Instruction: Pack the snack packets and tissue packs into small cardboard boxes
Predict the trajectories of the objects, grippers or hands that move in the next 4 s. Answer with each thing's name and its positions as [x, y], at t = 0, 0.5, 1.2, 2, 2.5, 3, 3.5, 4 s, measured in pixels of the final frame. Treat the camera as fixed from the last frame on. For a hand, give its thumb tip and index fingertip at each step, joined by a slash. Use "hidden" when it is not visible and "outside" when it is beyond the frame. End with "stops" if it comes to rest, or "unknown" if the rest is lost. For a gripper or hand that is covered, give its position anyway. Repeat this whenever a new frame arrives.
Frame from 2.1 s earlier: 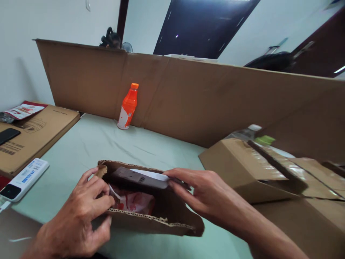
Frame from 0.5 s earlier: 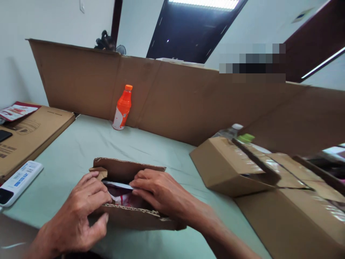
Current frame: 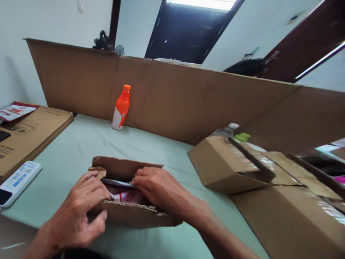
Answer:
dark brown and white snack packet: [119, 183] [126, 183] stops
left hand: [102, 208]/[111, 206] [101, 208]/[111, 206] [102, 209]/[113, 213] [96, 208]/[106, 198] [98, 204]/[108, 194] [98, 205]/[107, 195] [98, 199]/[105, 184] [102, 191]/[105, 174]
right hand: [138, 183]/[135, 191] [174, 178]/[169, 177] [162, 189]/[154, 184] [160, 175]/[157, 164] [152, 171]/[147, 167] [152, 175]/[146, 176] [153, 176]/[145, 176] [162, 179]/[147, 178]

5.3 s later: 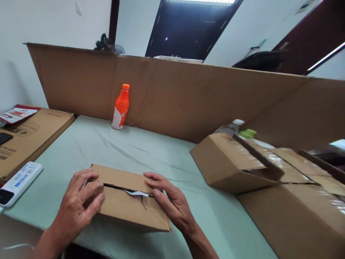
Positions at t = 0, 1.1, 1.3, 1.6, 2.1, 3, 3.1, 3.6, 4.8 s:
dark brown and white snack packet: [135, 193] [124, 183] [122, 186] [118, 186] [118, 186] [116, 187] [116, 187] [115, 187] hidden
left hand: [98, 191]/[103, 188] [104, 188]/[113, 189] [106, 190]/[117, 190] [106, 194]/[119, 192] [106, 194]/[118, 191] [108, 194]/[115, 195] [108, 194]/[115, 194] [108, 195]/[114, 196] [110, 197]/[113, 184]
right hand: [154, 190]/[145, 184] [140, 187]/[129, 184] [138, 186]/[135, 196] [133, 192]/[133, 204] [122, 198]/[138, 210] [112, 207]/[127, 208] [112, 205]/[125, 205] [112, 209]/[124, 206] [140, 229]/[133, 189]

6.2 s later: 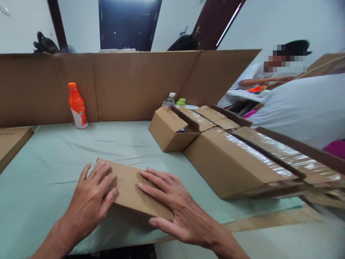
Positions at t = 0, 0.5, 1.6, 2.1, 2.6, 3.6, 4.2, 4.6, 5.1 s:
plain cardboard box: [129, 192] [129, 192] [189, 188] [209, 172] [214, 165] [205, 160] [196, 162] stops
left hand: [111, 186]/[118, 180] [103, 190]/[112, 179] [167, 173]/[170, 164] [201, 159]/[201, 153] [203, 160]/[203, 151] [166, 185]/[167, 173] stops
right hand: [148, 220]/[135, 187] [149, 218]/[136, 188] [204, 202]/[201, 181] [219, 185]/[226, 173] [220, 173]/[226, 165] [217, 192]/[247, 179] [212, 157]/[212, 149] [214, 161]/[208, 156] [213, 159]/[204, 155]

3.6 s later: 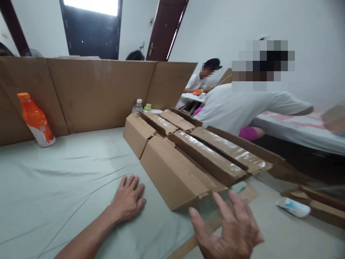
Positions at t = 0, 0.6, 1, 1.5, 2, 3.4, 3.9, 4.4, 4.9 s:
plain cardboard box: [175, 173] [168, 171] [168, 171] [168, 171] [168, 171] [165, 169] [164, 169] [162, 173] [141, 180]
left hand: [146, 202]/[145, 186] [146, 202]/[145, 187] [146, 202]/[144, 187] [145, 201]/[144, 187] [145, 201]/[144, 187] [145, 202]/[144, 186] [145, 201]/[144, 187] [136, 195]/[135, 184] [99, 213]/[96, 182]
right hand: [191, 206]/[213, 193] [180, 167]/[179, 158] [182, 169]/[177, 164] [181, 166]/[173, 162] [175, 163]/[170, 161] [147, 139]/[146, 136] [154, 157]/[154, 145] [164, 175]/[155, 163] [143, 191]/[123, 184]

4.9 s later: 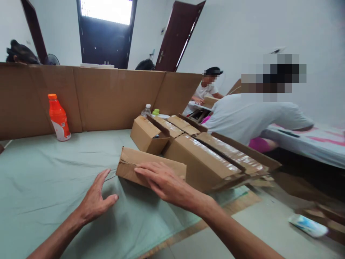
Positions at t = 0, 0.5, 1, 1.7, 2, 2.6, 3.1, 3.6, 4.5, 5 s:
plain cardboard box: [150, 171] [139, 167] [87, 215] [86, 217] [89, 217] [82, 210] [80, 205] [79, 207] [15, 191] outside
dark brown and white snack packet: hidden hidden [78, 205] [88, 205] [87, 199] [101, 122] [84, 134] stops
pink and white snack packet: hidden hidden [78, 222] [87, 222] [90, 216] [103, 139] [68, 143] stops
red and white snack bag: hidden hidden hidden hidden hidden [87, 212] [87, 212] [88, 219] [83, 147] [83, 147]
left hand: [113, 195]/[110, 170] [100, 200]/[99, 174] outside/[58, 250] outside/[58, 250] [47, 254]/[59, 248] [45, 246]/[55, 238] [51, 237]/[59, 234] [42, 247]/[52, 238] outside unknown
right hand: [152, 179]/[135, 172] [137, 170]/[129, 172] [95, 209]/[86, 217] [99, 217]/[102, 213] [98, 198]/[104, 211] [110, 136]/[111, 140] [81, 131]/[82, 133] [91, 202]/[91, 211] [93, 148]/[94, 148] [137, 160]/[137, 160]

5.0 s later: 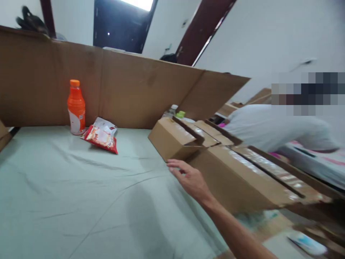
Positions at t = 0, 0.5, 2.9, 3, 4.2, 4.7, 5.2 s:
small cardboard box: [174, 140] [174, 141] hidden [108, 229] hidden hidden hidden
long taped cardboard box: [243, 180] [243, 180] [243, 180] [243, 180] [243, 180] [247, 182] [234, 217]
right hand: [170, 167]/[167, 166] [179, 137]/[178, 136] [119, 127]/[116, 125] [121, 135]/[118, 133] [142, 174]/[137, 172] [240, 160]/[246, 161] [199, 203]/[192, 204]

